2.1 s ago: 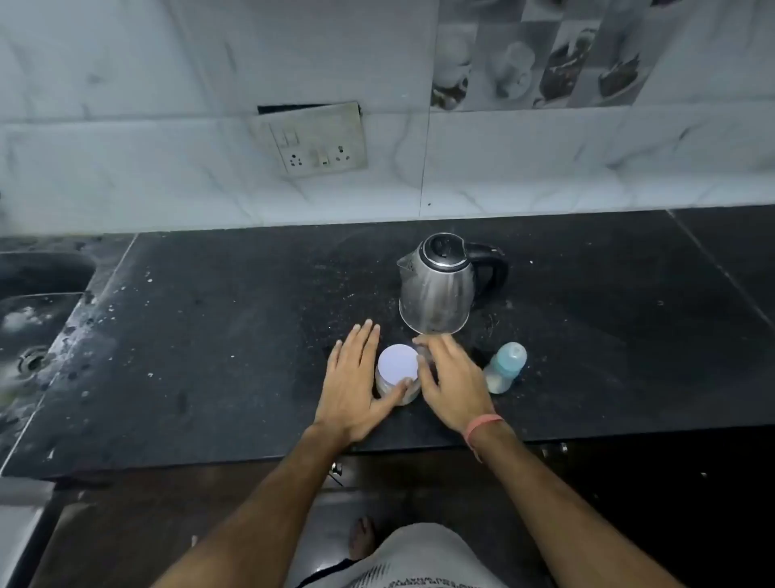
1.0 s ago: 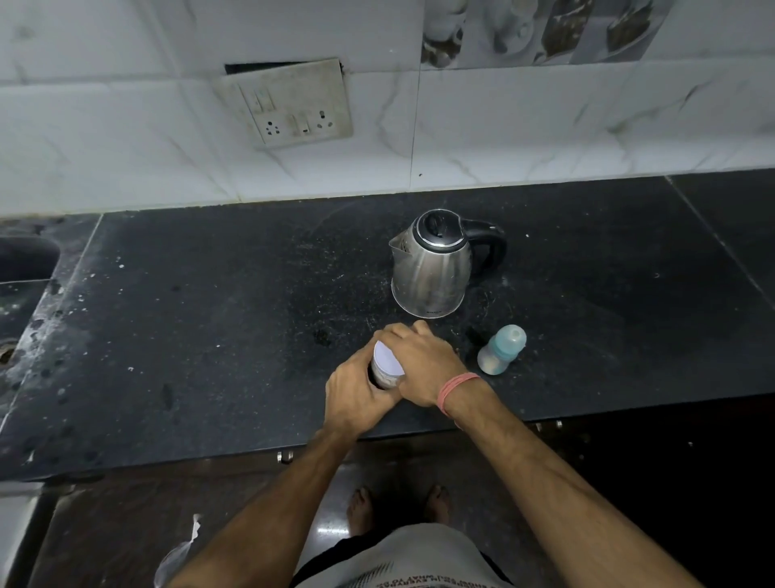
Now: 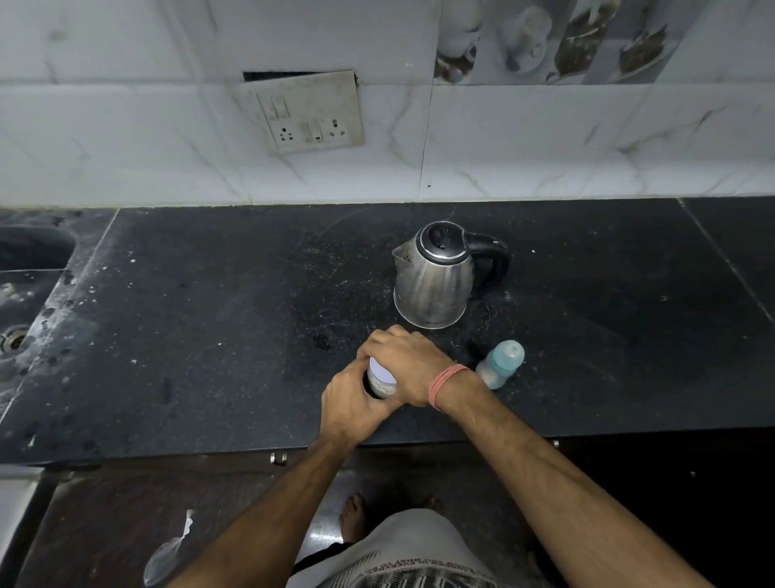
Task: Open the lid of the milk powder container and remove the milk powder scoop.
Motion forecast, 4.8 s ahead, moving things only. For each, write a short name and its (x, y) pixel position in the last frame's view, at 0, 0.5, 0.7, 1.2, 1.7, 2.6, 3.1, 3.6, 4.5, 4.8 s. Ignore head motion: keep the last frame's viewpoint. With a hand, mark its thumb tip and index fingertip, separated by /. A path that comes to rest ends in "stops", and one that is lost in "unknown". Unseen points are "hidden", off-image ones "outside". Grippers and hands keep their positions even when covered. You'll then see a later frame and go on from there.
lavender round lid: (386, 367) (386, 366) (386, 366) (386, 368) (436, 357) (447, 395) (442, 395) stops
milk powder jar: (383, 383) (383, 383) (380, 383) (384, 384) (392, 371) stops
clear bottle cap: (510, 354) (510, 354) (510, 354) (510, 354) (510, 354) (510, 354) (510, 354) (509, 354) (553, 337) (571, 371)
left hand: (412, 393)/(384, 365) (410, 391)/(386, 356) (411, 394)/(385, 349) (410, 393)/(385, 368) (417, 392)/(392, 348) (436, 379)/(409, 326) (512, 390)/(490, 339) (504, 371)/(504, 347) (518, 378)/(503, 342) (517, 377)/(503, 345)
right hand: (390, 393)/(361, 355) (388, 397)/(362, 342) (382, 382)/(378, 340) (395, 391)/(365, 362) (426, 382)/(429, 344) (437, 420)/(452, 395) (498, 363)/(517, 329) (497, 360)/(502, 333) (549, 352)/(537, 309) (565, 387)/(563, 341)

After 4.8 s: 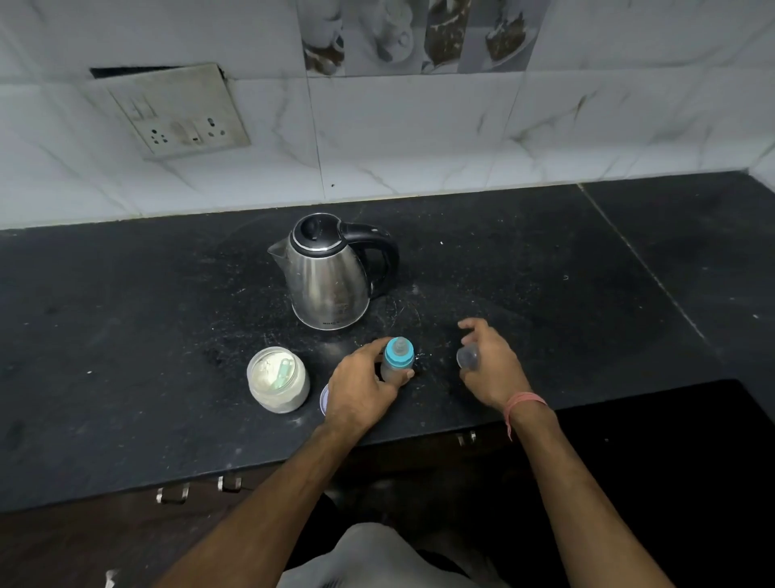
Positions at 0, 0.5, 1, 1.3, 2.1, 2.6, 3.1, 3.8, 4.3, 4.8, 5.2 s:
clear bottle cap: (467, 356) (461, 371) (471, 369) stops
teal bottle ring with nipple: (400, 352) (400, 353) (402, 352) (400, 353) (398, 355) (399, 352) (442, 348) (430, 399) stops
left hand: (410, 369)/(397, 337) (411, 370)/(395, 338) (397, 372)/(396, 348) (392, 372)/(400, 349) (398, 376)/(396, 351) (403, 372)/(394, 353) (414, 374)/(402, 346) (413, 375)/(400, 348) (380, 361)/(358, 327) (312, 389)/(259, 361) (306, 390)/(260, 364)
right hand: (464, 374)/(459, 326) (459, 395)/(445, 353) (385, 367)/(398, 331) (390, 363)/(394, 334) (402, 374)/(385, 346) (404, 369)/(385, 343) (435, 358)/(435, 328) (435, 409)/(422, 381) (428, 351)/(423, 326) (285, 352)/(276, 350) (274, 368)/(276, 349)

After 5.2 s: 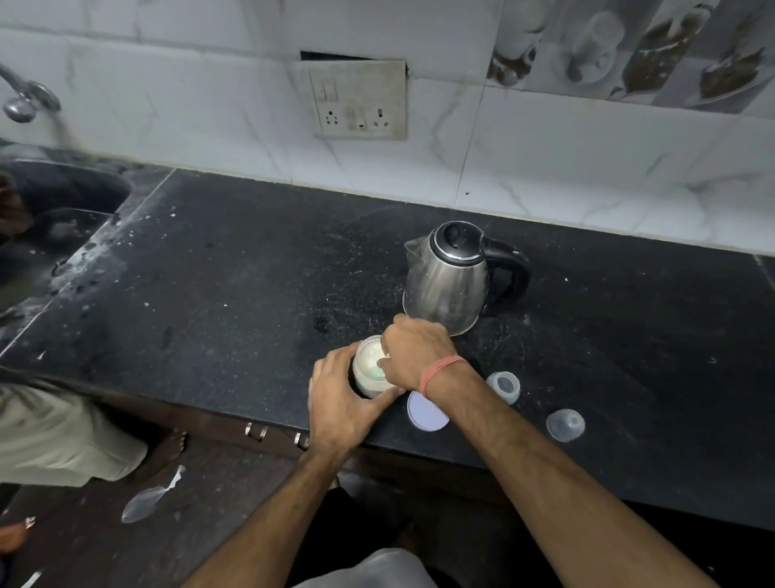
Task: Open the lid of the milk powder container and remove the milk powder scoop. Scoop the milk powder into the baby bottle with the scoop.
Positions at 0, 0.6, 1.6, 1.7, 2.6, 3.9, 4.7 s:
pale green scoop: (379, 367) (383, 354) (382, 355) (384, 355) (482, 351) (529, 387) (521, 388)
left hand: (406, 387)/(369, 347) (407, 384)/(369, 345) (406, 384)/(368, 345) (407, 385)/(367, 345) (482, 410)/(450, 331) (518, 415)/(509, 372) (516, 414)/(504, 369)
right hand: (381, 355)/(386, 337) (391, 338)/(389, 338) (401, 351)/(400, 356) (402, 352)/(402, 359) (515, 367)/(507, 367) (559, 399)/(555, 395) (545, 406)/(542, 395)

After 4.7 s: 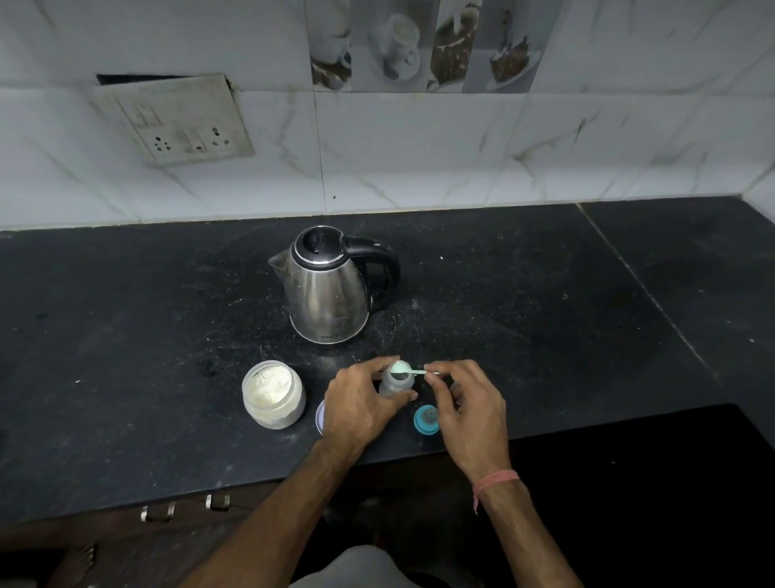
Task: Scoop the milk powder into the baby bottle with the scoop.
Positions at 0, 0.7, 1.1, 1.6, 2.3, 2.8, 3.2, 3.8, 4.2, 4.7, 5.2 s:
pale green scoop: (412, 371) (410, 375) (411, 371) (410, 374) (417, 371) (395, 353) (294, 365) (267, 394) (268, 395) (271, 392) (273, 390)
left hand: (416, 396)/(398, 357) (416, 396)/(398, 358) (417, 394)/(398, 358) (418, 393)/(398, 357) (419, 397)/(400, 362) (375, 387)/(341, 335) (309, 393)/(265, 366) (286, 395)/(259, 366) (298, 398)/(261, 367) (339, 388)/(284, 343) (422, 395)/(398, 346)
right hand: (435, 381)/(429, 371) (430, 387)/(427, 379) (429, 385)/(428, 374) (428, 385)/(428, 375) (438, 382)/(436, 374) (422, 362)/(420, 355) (325, 361)/(318, 356) (278, 384)/(267, 383) (278, 382)/(275, 376) (335, 351)/(331, 332) (424, 337)/(423, 324)

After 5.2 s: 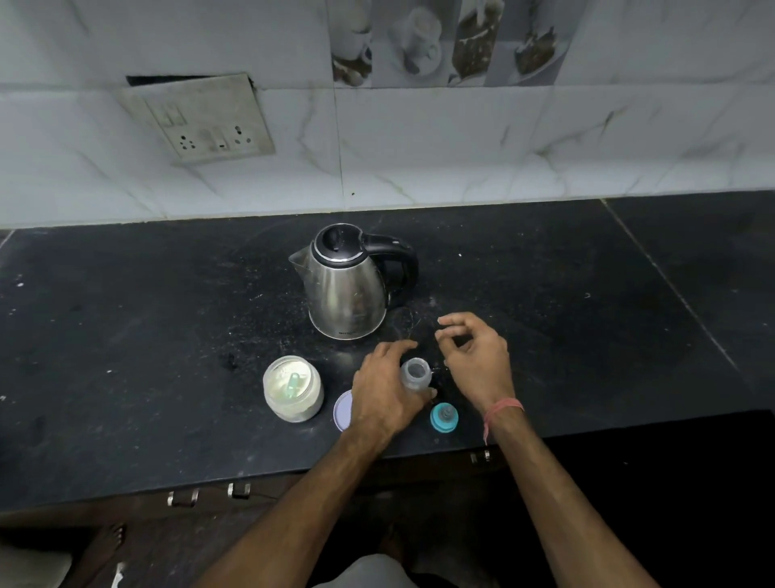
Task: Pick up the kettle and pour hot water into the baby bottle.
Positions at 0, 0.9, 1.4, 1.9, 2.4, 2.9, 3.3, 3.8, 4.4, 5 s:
clear baby bottle: (415, 376) (354, 328) (351, 319) (381, 333) (380, 338) (381, 342) stops
steel electric kettle: (345, 284) (344, 280) (383, 268) (463, 287) (459, 303) (452, 307) (450, 309) stops
left hand: (440, 393)/(415, 344) (375, 337)/(357, 315) (370, 332)/(354, 310) (409, 351)/(384, 328) (399, 347)/(381, 330) stops
right hand: (442, 335)/(441, 323) (378, 226)/(386, 255) (431, 204)/(442, 239) (509, 205)/(523, 247) (481, 224)/(506, 257) (460, 230)/(488, 264) (446, 231)/(468, 263) (439, 236)/(464, 265) (438, 238)/(461, 265) (435, 240)/(456, 265)

